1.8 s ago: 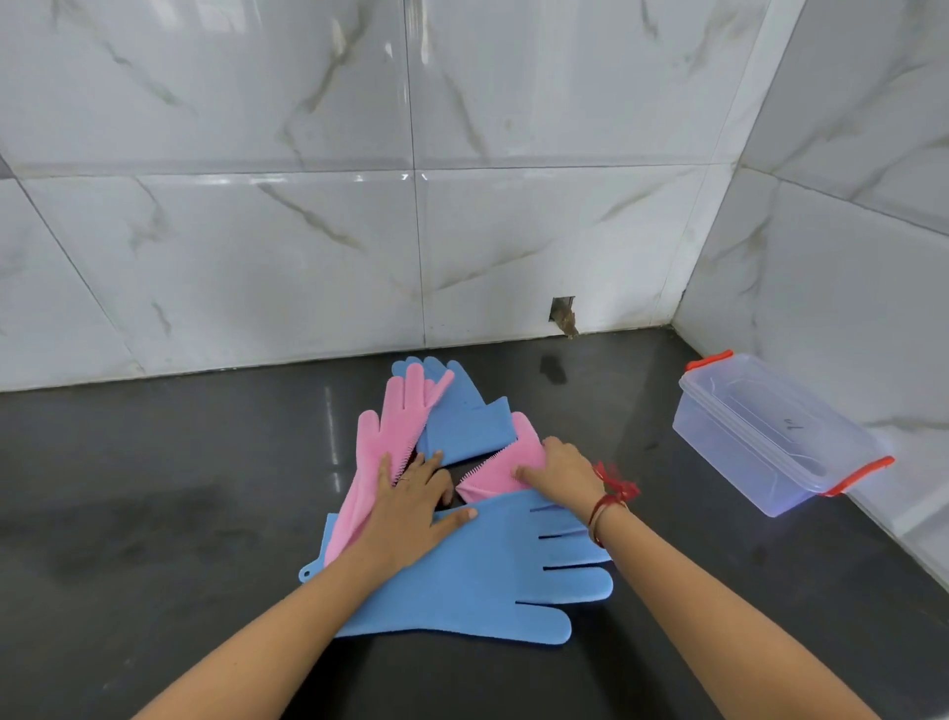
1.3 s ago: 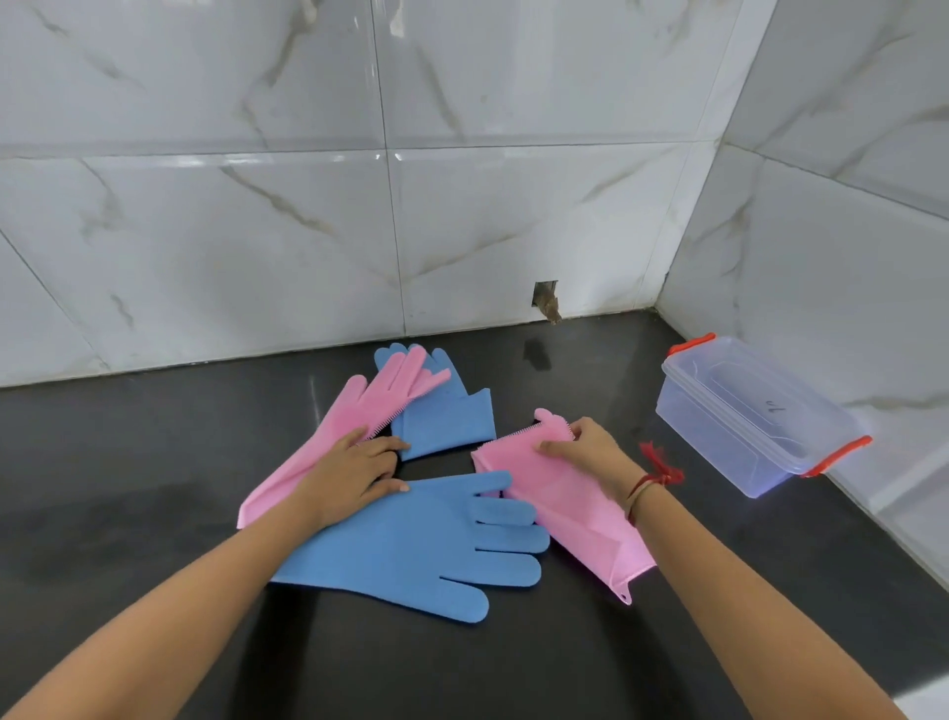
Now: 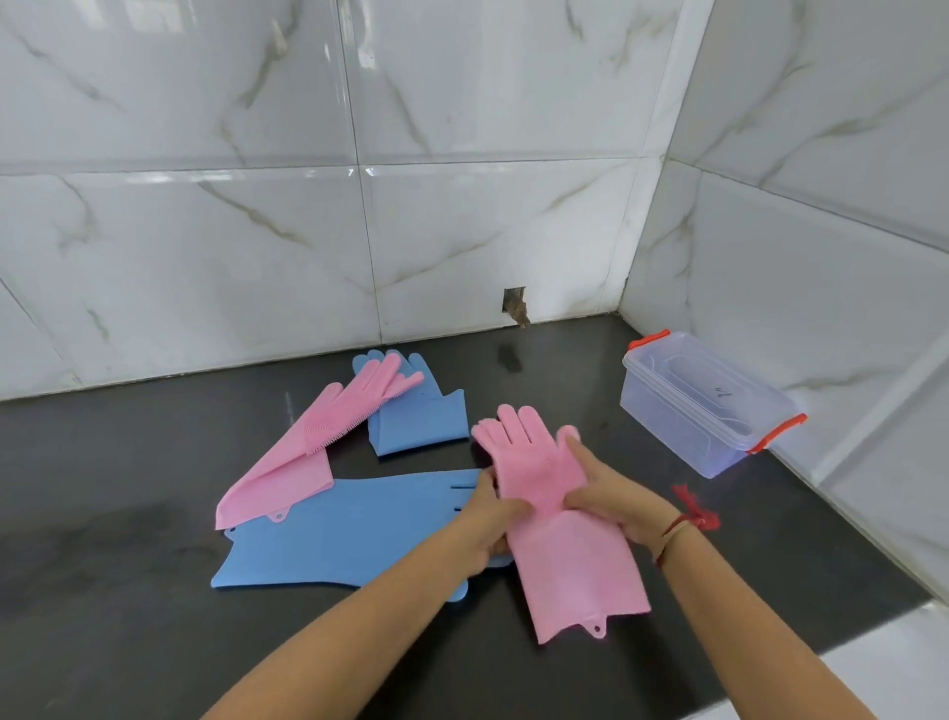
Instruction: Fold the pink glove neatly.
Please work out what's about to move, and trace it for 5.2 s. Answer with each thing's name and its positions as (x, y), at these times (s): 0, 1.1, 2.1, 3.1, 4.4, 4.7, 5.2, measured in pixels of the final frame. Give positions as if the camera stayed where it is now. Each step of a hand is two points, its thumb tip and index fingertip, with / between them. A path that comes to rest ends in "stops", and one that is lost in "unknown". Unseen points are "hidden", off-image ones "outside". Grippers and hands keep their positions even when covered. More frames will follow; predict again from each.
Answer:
pink rubber glove: (560, 527) (512, 598) stops
pink rubber glove: (308, 441) (297, 450) (485, 475) (562, 518) (552, 528) stops
left hand: (533, 507)/(516, 467) (390, 433)/(368, 402) (556, 535)/(573, 486) (517, 487)/(519, 496) (479, 445)/(488, 440) (484, 445)/(473, 435) (482, 438)/(479, 435)
right hand: (562, 501)/(560, 430) (573, 502)/(572, 442) (541, 439)/(500, 438) (571, 435)/(557, 427) (580, 465)/(579, 492) (587, 493)/(598, 516) (569, 455)/(582, 458)

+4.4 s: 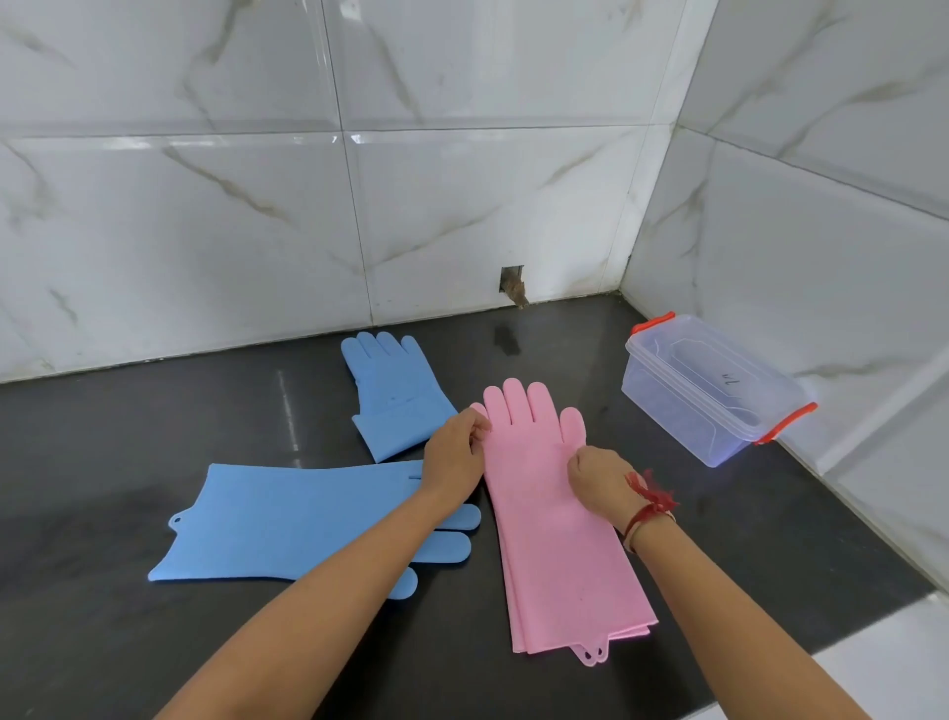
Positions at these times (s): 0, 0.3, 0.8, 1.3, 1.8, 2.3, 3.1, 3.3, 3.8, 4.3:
pink rubber glove: (552, 523) (553, 522) (551, 527) (549, 525) (544, 521) (545, 518) (510, 511) stops
left hand: (476, 434)/(485, 429) (481, 434)/(469, 423) (478, 427)/(476, 423) (491, 435)/(485, 416) (494, 482)/(509, 468) (490, 568)/(494, 556) (457, 518)/(451, 534) (474, 510)/(453, 528) (478, 520)/(453, 543) (472, 501)/(449, 535)
right hand: (580, 456)/(579, 484) (588, 484)/(598, 509) (569, 446)/(583, 448) (557, 409)/(574, 388) (566, 463)/(559, 439) (613, 599)/(587, 578) (557, 504)/(563, 541) (561, 508)/(563, 527) (544, 530)/(567, 509) (564, 535)/(559, 516)

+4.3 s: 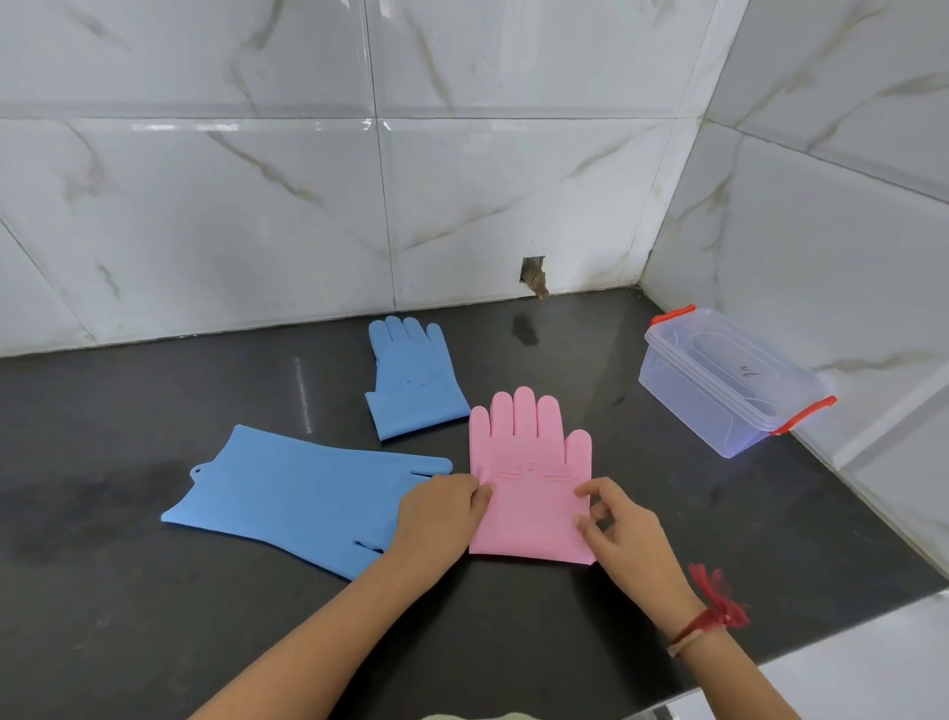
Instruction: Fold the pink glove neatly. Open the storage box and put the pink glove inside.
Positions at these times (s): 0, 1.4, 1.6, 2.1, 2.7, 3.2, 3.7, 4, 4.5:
pink rubber glove: hidden (528, 446) (520, 474) (516, 462) (497, 463) (501, 495) (509, 481) (540, 468) (540, 468)
pink rubber glove: (529, 487) (528, 444) (521, 472) (515, 462) (496, 462) (496, 462) (504, 468) (562, 447) (562, 447)
left hand: (491, 478)/(467, 509) (509, 465)/(494, 448) (505, 472)/(483, 447) (491, 457)/(456, 431) (482, 451)/(448, 415) (490, 456)/(486, 409) (490, 452)/(489, 405) (514, 427)/(512, 371) (636, 430)/(651, 379)
right hand: (579, 514)/(574, 495) (567, 462)/(563, 465) (560, 476)/(559, 474) (542, 459)/(558, 470) (545, 443)/(544, 397) (492, 445)/(498, 410) (496, 443)/(502, 403) (671, 402)/(668, 376) (799, 409)/(801, 407)

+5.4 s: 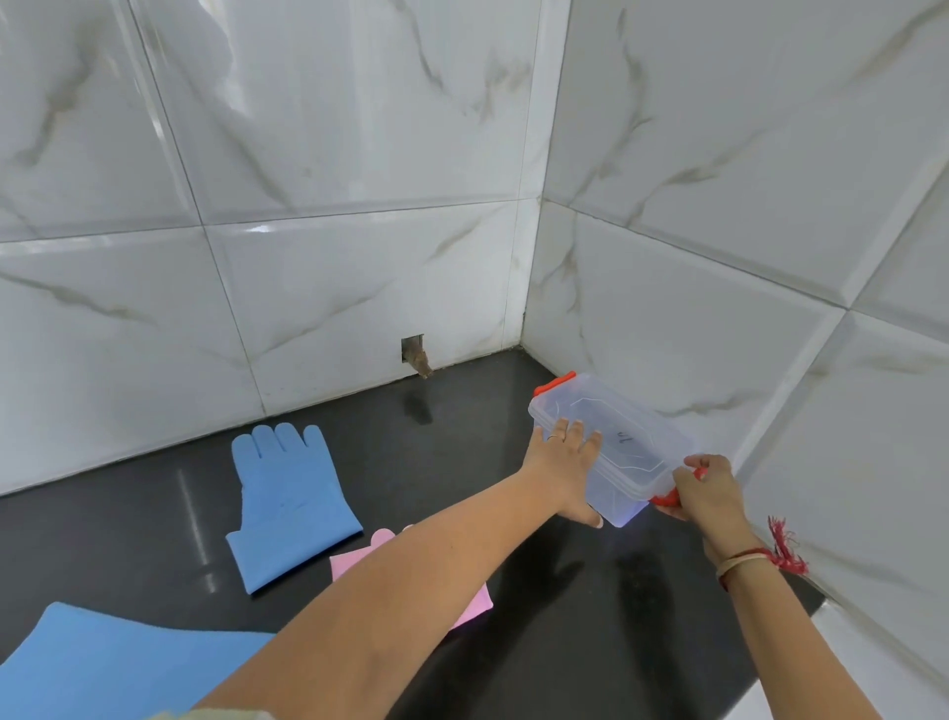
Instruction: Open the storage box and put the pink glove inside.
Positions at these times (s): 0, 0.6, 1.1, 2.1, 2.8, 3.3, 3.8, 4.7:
clear plastic box lid: (615, 434) (614, 434) (618, 432) (606, 436) (622, 454) (626, 452) (633, 439) (747, 579)
left hand: (597, 517)/(598, 429) (593, 516)/(599, 428) (554, 378)/(543, 385) (541, 404)/(533, 423) (544, 405)/(545, 431) (560, 404)/(550, 414) (563, 411)/(554, 412) (549, 478)/(549, 487)
right hand: (677, 471)/(682, 466) (681, 500)/(693, 492) (570, 454)/(596, 431) (594, 394)/(588, 399) (573, 394)/(556, 393) (574, 388)/(561, 391) (571, 380)/(560, 376) (910, 700)/(897, 666)

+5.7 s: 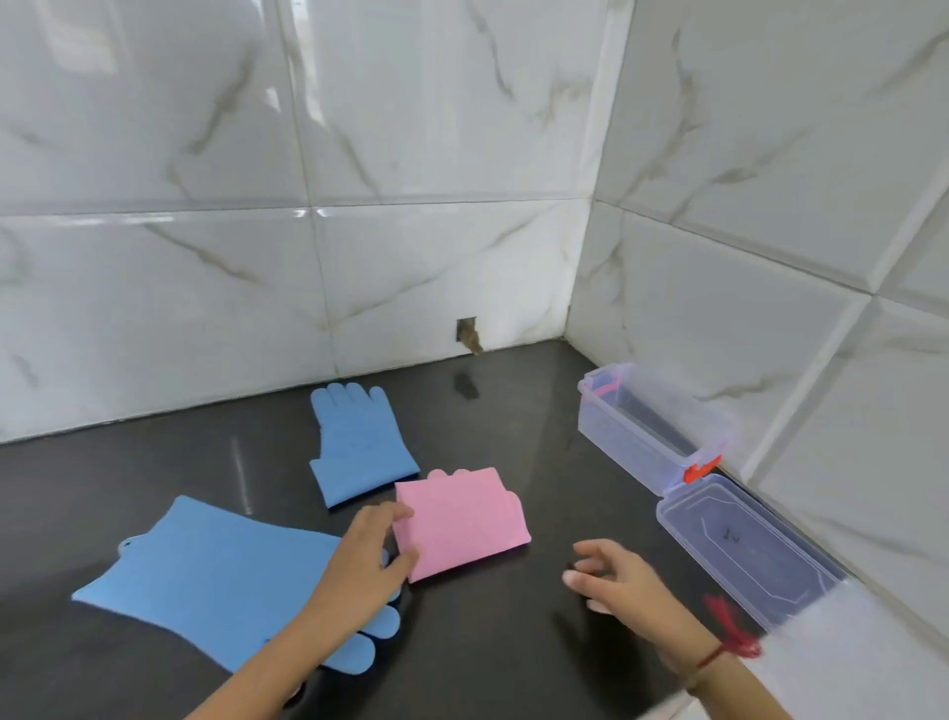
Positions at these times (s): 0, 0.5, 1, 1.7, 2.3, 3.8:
pink rubber glove: (460, 521) (455, 512) (460, 492) (603, 405) (653, 409) (643, 436)
pink rubber glove: (460, 521) (456, 513) (461, 493) (603, 406) (653, 409) (643, 436)
left hand: (417, 548)/(417, 512) (411, 496)/(375, 479) (441, 501)/(402, 468) (562, 383)/(565, 383) (615, 377)/(614, 379) (481, 426)/(471, 389)
right hand: (565, 581)/(574, 555) (502, 510)/(500, 521) (492, 492)/(487, 485) (641, 397)/(617, 386) (672, 407)/(668, 399) (569, 417)/(567, 402)

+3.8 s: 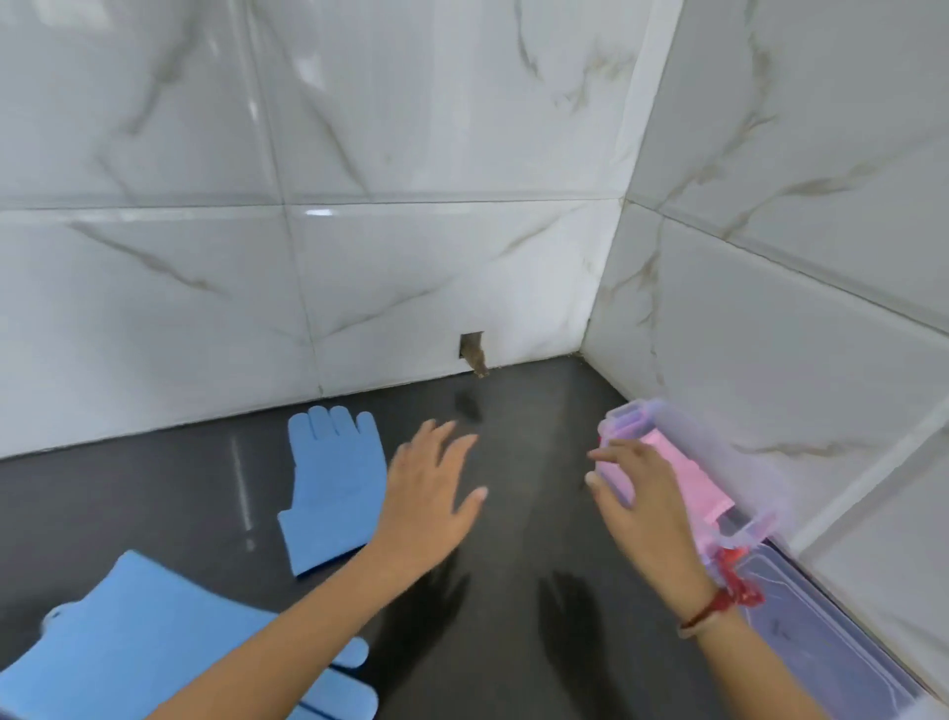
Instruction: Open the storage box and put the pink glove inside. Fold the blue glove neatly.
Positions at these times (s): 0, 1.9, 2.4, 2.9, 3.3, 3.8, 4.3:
blue rubber glove: (156, 638) (156, 638) (156, 638) (156, 638) (156, 638) (162, 672) outside
blue rubber glove: (334, 490) (450, 585) outside outside outside stops
left hand: (483, 486)/(472, 436) (351, 465)/(468, 464) unknown

